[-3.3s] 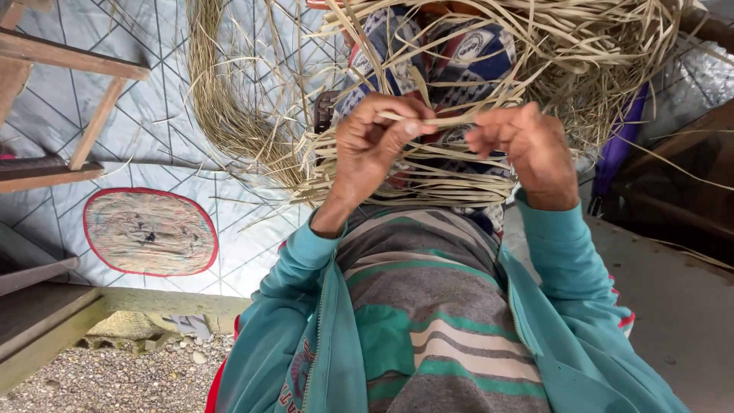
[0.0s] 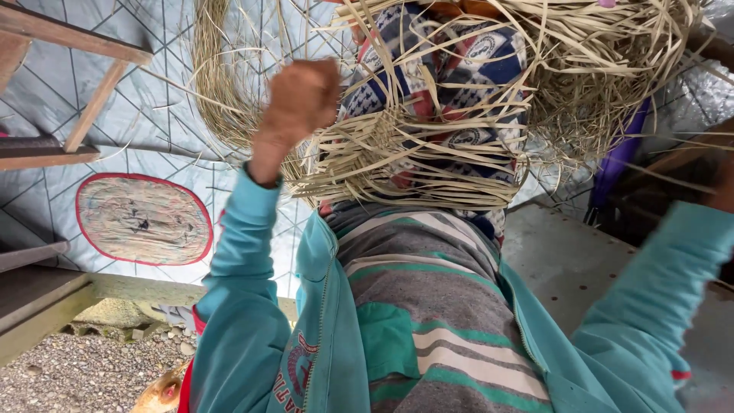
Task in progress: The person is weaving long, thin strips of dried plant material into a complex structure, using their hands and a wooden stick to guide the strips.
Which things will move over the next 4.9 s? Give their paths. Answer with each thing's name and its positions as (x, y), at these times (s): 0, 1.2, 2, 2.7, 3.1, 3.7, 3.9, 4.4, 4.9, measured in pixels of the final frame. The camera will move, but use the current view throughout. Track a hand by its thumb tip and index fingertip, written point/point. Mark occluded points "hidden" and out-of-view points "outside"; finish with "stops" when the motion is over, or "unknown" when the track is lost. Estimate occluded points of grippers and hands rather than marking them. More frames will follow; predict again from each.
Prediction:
partly woven dried-leaf mat: (384, 155) (397, 144) stops
knife with purple handle: (607, 2) (607, 2) outside (482, 99) (484, 106) (589, 102) (663, 106) (567, 97) hidden
single dried leaf strip: (459, 122) (472, 76) (478, 88) (489, 104) (481, 112) (516, 108) (540, 99) (470, 55) (457, 30)
left hand: (328, 81)/(327, 92) (407, 94)/(412, 104) (441, 92)/(439, 88) (468, 106)/(475, 108) (481, 110)/(489, 112) (446, 121)/(451, 123) (419, 114)/(420, 116) (400, 85)/(401, 85) (416, 85)/(420, 88)
right hand: (729, 121)/(712, 113) (586, 82)/(595, 64) outside (491, 120)/(487, 135) (490, 110)/(493, 145) (593, 100)/(582, 128) (681, 88)/(658, 119) (564, 110)/(561, 115) (500, 13)/(489, 13)

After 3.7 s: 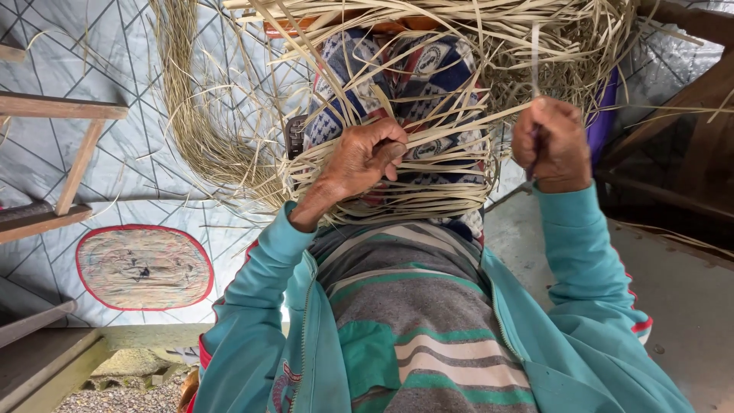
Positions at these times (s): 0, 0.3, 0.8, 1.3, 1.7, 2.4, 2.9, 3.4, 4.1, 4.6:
partly woven dried-leaf mat: (369, 184) (369, 184) (365, 176) (361, 179) (364, 178) (353, 178) (353, 178) (353, 178) (357, 174) (357, 172)
knife with purple handle: (536, 106) (606, 99) (515, 103) hidden hidden hidden hidden hidden hidden hidden
single dried leaf strip: (464, 124) (486, 112) (414, 80) (395, 61) (441, 92) (380, 145) (341, 138) (376, 137) (358, 117) (360, 121)
left hand: (401, 147)/(405, 148) (375, 144)/(376, 146) (354, 118)/(354, 119) (368, 117)/(371, 120) (389, 172)/(378, 161) (315, 142)/(319, 142) (232, 146)/(232, 153) (362, 140)/(370, 127) (345, 132)/(345, 132) (337, 134)/(333, 138)
right hand: (537, 104)/(533, 131) (616, 82)/(602, 113) (513, 117)/(512, 121) (430, 41)/(425, 39) (441, 112)/(443, 116) (438, 145)/(443, 152) (429, 121)/(429, 133) (391, 128)/(393, 135) (376, 119)/(372, 100) (376, 115)/(382, 111)

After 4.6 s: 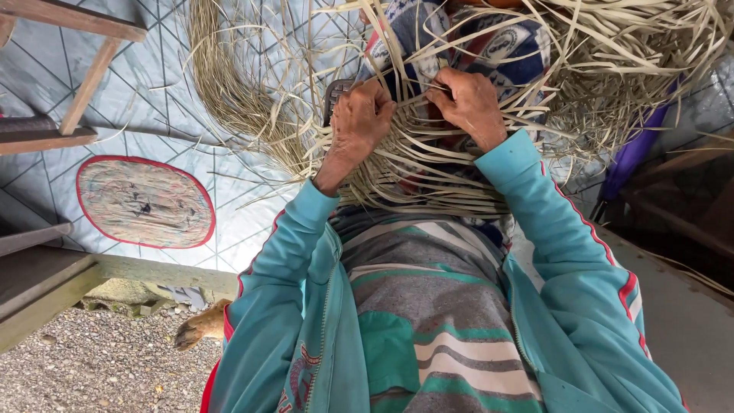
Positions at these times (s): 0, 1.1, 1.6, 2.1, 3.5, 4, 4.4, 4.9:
single dried leaf strip: (413, 98) (399, 88) (397, 98) (412, 97) hidden hidden hidden hidden
right hand: (430, 94)/(438, 91) (417, 90)/(411, 99) (411, 99)/(410, 95) (437, 77)/(439, 66) (407, 109)/(410, 99) (419, 96)/(428, 95) (420, 93)/(432, 93) (412, 92)/(408, 86)

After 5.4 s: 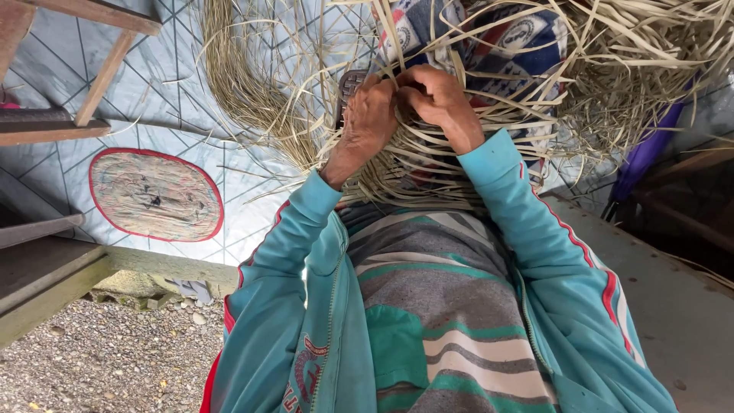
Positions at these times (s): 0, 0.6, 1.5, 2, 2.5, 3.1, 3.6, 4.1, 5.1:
left hand: (394, 99)/(393, 92) (389, 102)/(389, 110) (395, 96)/(398, 102) (404, 98)/(404, 101) (403, 107)/(403, 112) (402, 105)/(410, 105) (402, 100)/(405, 108) (415, 94)/(411, 100) (413, 100)/(416, 103)
right hand: (402, 92)/(401, 83) (400, 125)/(409, 113) (413, 115)/(440, 132) (415, 105)/(419, 115) (449, 60)/(442, 60) (421, 107)/(434, 106) (436, 114)/(436, 112) (430, 116)/(435, 115) (429, 87)/(436, 73)

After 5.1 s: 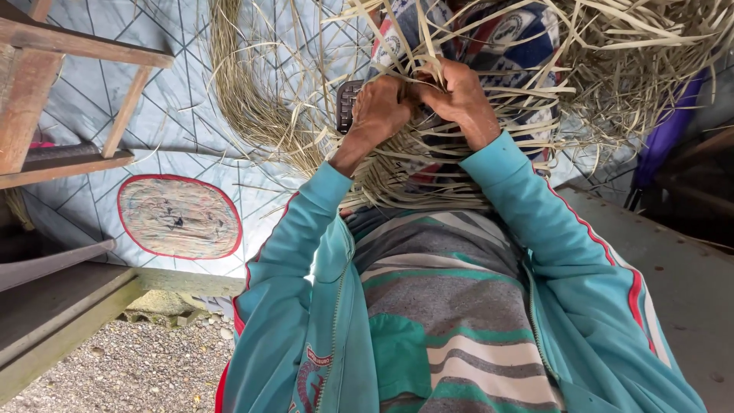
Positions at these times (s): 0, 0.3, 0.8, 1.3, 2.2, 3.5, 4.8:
left hand: (401, 105)/(406, 106) (400, 106)/(410, 101) (400, 98)/(394, 108) (401, 102)/(404, 105) (411, 97)/(411, 108) (410, 100)/(413, 99) (418, 103)/(411, 107)
right hand: (415, 91)/(420, 75) (412, 92)/(418, 86) (422, 120)/(434, 112) (423, 124)/(425, 122) (427, 99)/(426, 102) (428, 107)/(438, 105) (429, 81)/(439, 85)

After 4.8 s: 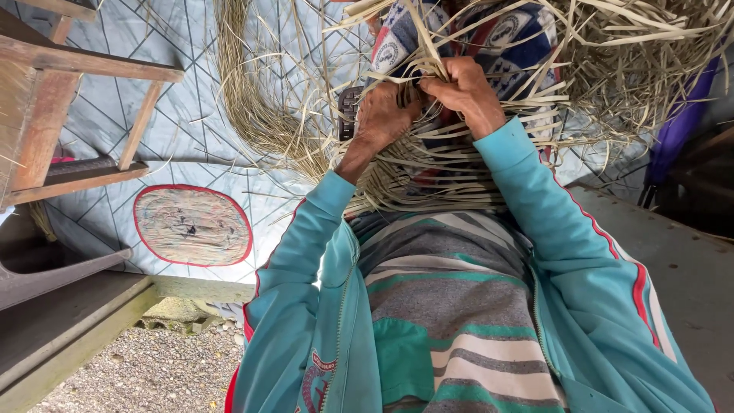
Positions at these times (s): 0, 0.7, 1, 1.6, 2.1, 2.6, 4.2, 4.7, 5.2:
left hand: (414, 107)/(407, 111) (412, 114)/(412, 109) (410, 101)/(402, 110) (423, 96)/(414, 94) (409, 100)/(410, 104) (409, 100)/(412, 99) (410, 105)/(413, 95) (426, 84)/(419, 81) (389, 65)/(393, 86)
right hand: (425, 84)/(435, 87) (420, 103)/(409, 97) (414, 123)/(403, 104) (433, 172)/(418, 171) unknown

